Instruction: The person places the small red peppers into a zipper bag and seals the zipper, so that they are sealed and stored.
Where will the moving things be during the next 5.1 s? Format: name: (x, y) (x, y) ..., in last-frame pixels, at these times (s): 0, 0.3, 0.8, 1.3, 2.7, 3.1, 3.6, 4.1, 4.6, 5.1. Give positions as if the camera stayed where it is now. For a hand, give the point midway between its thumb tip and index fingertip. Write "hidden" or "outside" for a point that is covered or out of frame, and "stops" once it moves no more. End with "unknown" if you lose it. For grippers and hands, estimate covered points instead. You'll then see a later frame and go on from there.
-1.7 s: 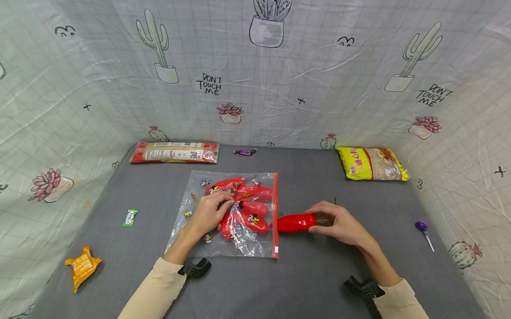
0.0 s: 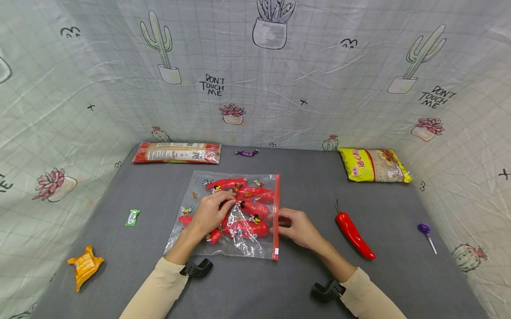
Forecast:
small red pepper: (354, 235) (354, 235) (354, 236) (355, 237) (329, 213) (317, 212) (300, 214) (277, 212) (256, 211) hidden
right hand: (268, 225) (282, 219) (314, 210) (338, 218) (339, 218) (328, 214) (309, 214) (286, 215) (271, 213) (263, 214)

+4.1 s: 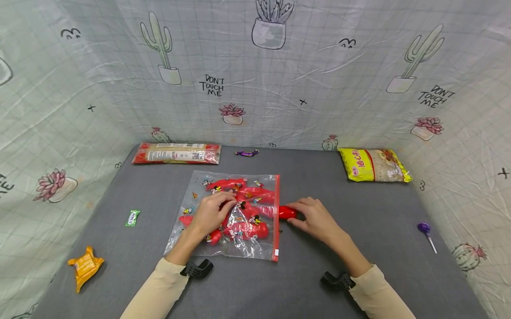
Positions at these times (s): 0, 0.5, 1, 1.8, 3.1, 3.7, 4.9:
clear zipper bag with red seal: (230, 217) (229, 217) (230, 217) (230, 217) (230, 218) (230, 218) (255, 187)
small red pepper: (277, 212) (256, 211) hidden hidden hidden hidden hidden
left hand: (234, 202) (234, 202) (234, 202) (234, 202) (260, 223) (278, 255) (225, 186)
right hand: (286, 215) (271, 213) (263, 214) (281, 186) (276, 185) (277, 185) (312, 171)

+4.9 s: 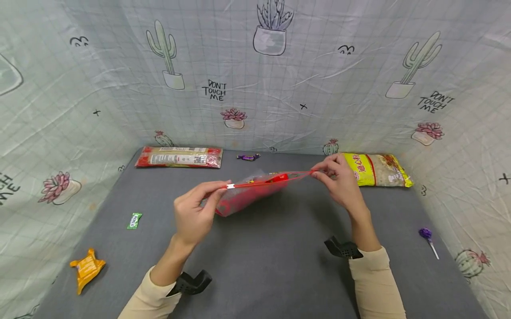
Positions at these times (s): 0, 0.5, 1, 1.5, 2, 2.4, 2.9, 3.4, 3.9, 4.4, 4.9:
clear zipper bag with red seal: (255, 190) (268, 192) (268, 195) (268, 197) (270, 199) (271, 200) (269, 201) (271, 203) (273, 205) (272, 213) (268, 205)
left hand: (225, 188) (206, 169) (208, 168) (209, 169) (212, 173) (213, 174) (210, 173) (209, 173) (206, 176) (213, 169) (223, 168)
right hand: (312, 174) (331, 170) (333, 168) (262, 165) (218, 172) (222, 175) (273, 180) (327, 188) (352, 190) (334, 176) (313, 166)

